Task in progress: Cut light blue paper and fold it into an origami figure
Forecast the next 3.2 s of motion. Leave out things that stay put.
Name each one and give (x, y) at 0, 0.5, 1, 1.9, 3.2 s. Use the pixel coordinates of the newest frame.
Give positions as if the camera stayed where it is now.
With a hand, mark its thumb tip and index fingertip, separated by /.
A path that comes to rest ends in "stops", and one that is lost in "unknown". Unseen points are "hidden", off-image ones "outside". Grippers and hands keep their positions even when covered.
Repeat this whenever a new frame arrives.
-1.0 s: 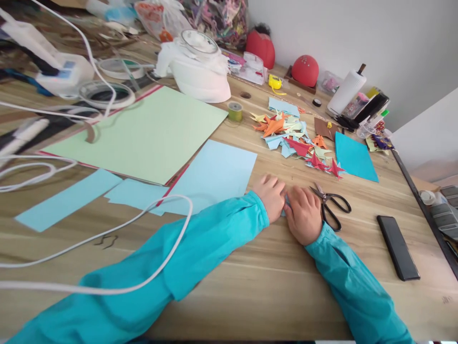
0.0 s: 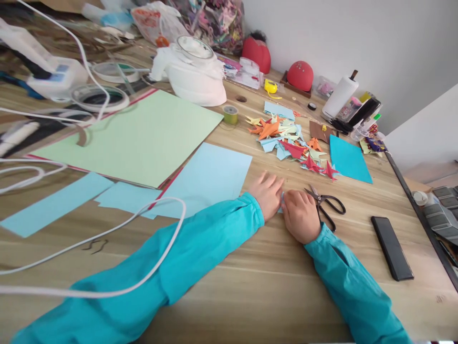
small light blue folded paper: (281, 203) (283, 204) (284, 205) (283, 201) (273, 197)
left hand: (282, 195)/(283, 190) (281, 204)/(281, 199) (284, 203)/(283, 197) (281, 203)/(285, 194) (273, 197)/(273, 185)

